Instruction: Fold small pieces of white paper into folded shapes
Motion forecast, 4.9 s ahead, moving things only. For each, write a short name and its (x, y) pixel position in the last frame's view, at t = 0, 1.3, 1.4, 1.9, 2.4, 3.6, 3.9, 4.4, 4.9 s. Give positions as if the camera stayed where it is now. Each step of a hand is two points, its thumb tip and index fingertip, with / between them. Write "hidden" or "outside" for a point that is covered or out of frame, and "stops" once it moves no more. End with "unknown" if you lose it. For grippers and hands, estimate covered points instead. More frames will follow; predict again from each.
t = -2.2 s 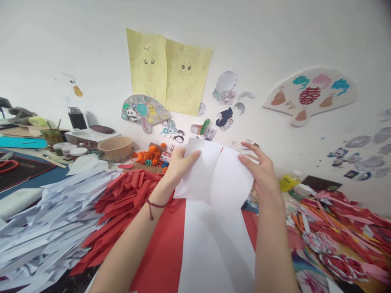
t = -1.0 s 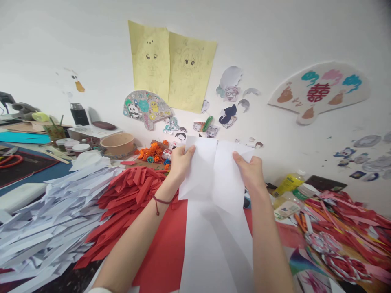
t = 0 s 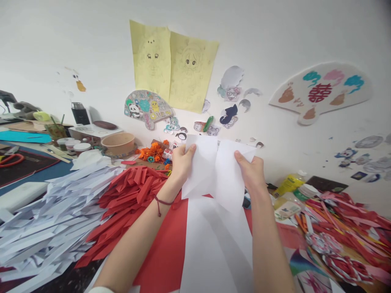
white paper piece: (201, 166) (193, 153) (192, 154) (199, 166) (200, 154) (197, 148) (193, 147) (201, 160) (200, 151)
white paper piece: (232, 174) (225, 160) (226, 161) (233, 158) (232, 159) (231, 155) (224, 153) (227, 148) (230, 151)
left hand: (197, 145)/(195, 153) (187, 140)/(187, 144) (186, 141)/(186, 146) (196, 149)/(198, 152) (193, 149)/(190, 156) (190, 146)/(191, 148) (191, 145)/(190, 147) (197, 153)/(199, 149) (205, 162)/(203, 154)
right hand: (237, 152)/(235, 151) (227, 166)/(229, 155) (229, 163)/(229, 157) (239, 152)/(236, 150) (238, 153)/(236, 157) (238, 153)/(235, 155) (223, 171)/(223, 156) (238, 156)/(241, 148) (236, 158)/(236, 154)

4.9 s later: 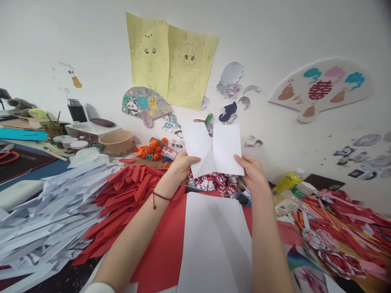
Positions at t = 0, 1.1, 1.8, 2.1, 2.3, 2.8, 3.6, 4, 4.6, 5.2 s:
white paper piece: (199, 149) (204, 137) (202, 133) (201, 130) (208, 139) (208, 151) (207, 145) (212, 146) (207, 159) (205, 156)
white paper piece: (228, 149) (232, 153) (248, 149) (240, 147) (236, 142) (229, 148) (215, 204) stops
left hand: (203, 160)/(201, 152) (196, 149)/(190, 155) unknown
right hand: (235, 156)/(234, 152) (237, 155)/(235, 156) (252, 152)/(253, 153) (247, 152)/(243, 150) (237, 154)/(232, 153) (221, 165)/(214, 165) (221, 178)/(215, 153) (223, 160)/(216, 157) (215, 162)/(217, 168) (223, 150)/(226, 141)

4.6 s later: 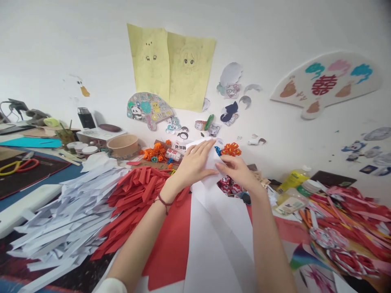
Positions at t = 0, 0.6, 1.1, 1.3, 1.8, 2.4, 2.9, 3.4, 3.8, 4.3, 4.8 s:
left hand: (221, 172)/(219, 140) (208, 152)/(207, 143) (208, 151)/(207, 142) (208, 151)/(206, 142) (203, 146)/(206, 141) (204, 148)/(205, 141) stops
right hand: (217, 164)/(220, 169) (225, 151)/(227, 142) (220, 154)/(218, 158) (220, 155)/(220, 159) (221, 154)/(221, 161) (225, 154)/(222, 160) (229, 151)/(223, 159) (224, 154)/(222, 156) (223, 155)/(222, 156) (223, 155)/(222, 156) (227, 153)/(223, 155)

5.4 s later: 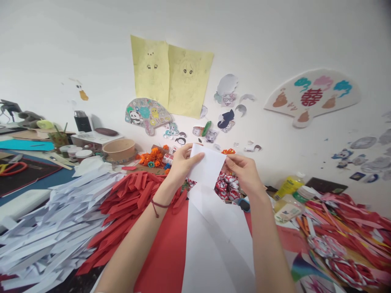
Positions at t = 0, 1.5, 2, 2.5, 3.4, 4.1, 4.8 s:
left hand: (205, 154)/(202, 147) (204, 153)/(201, 146) (205, 154)/(203, 148) (205, 154)/(202, 151) (208, 159)/(205, 157) (210, 159)/(208, 156) (210, 158)/(209, 154)
right hand: (226, 158)/(222, 160) (221, 160)/(221, 165) (222, 160)/(222, 165) (222, 160)/(223, 166) (220, 163)/(222, 167) (221, 167)/(224, 174) (221, 169)/(220, 170)

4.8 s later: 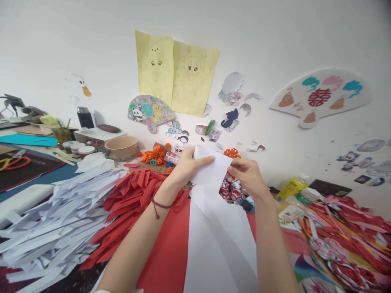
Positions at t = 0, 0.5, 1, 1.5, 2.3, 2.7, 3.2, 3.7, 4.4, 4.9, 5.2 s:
left hand: (215, 157)/(214, 153) (217, 159)/(215, 154) (215, 153)/(212, 153) (204, 143)/(202, 156) (205, 143)/(201, 156) (212, 155)/(211, 154) (211, 154)/(209, 153) (212, 154)/(210, 153) (205, 142)/(200, 158) (200, 140)/(194, 158) (199, 139)/(192, 158)
right hand: (226, 168)/(225, 170) (227, 169)/(224, 169) (227, 161)/(228, 165) stops

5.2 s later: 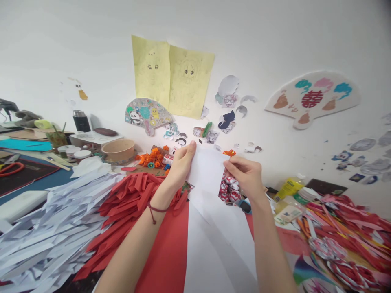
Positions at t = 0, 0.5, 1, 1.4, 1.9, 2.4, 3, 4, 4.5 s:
white paper piece: (207, 169) (207, 169) (209, 169) (209, 168) (209, 170) (207, 170) (208, 168) (218, 167) (221, 164)
left hand: (196, 142)/(190, 160) (197, 142)/(190, 160) (211, 155)/(210, 154) (207, 156)/(207, 156) (201, 155)/(196, 156) (197, 153)/(195, 159) (198, 147)/(193, 156) (209, 153)/(198, 166) (210, 151)/(197, 165)
right hand: (226, 163)/(226, 168) (226, 163)/(227, 170) (228, 162)/(228, 170) (227, 163)/(227, 171) (229, 161)/(229, 170) (226, 163)/(228, 172) (228, 163)/(229, 172) (238, 159)/(238, 166) (242, 157)/(240, 162)

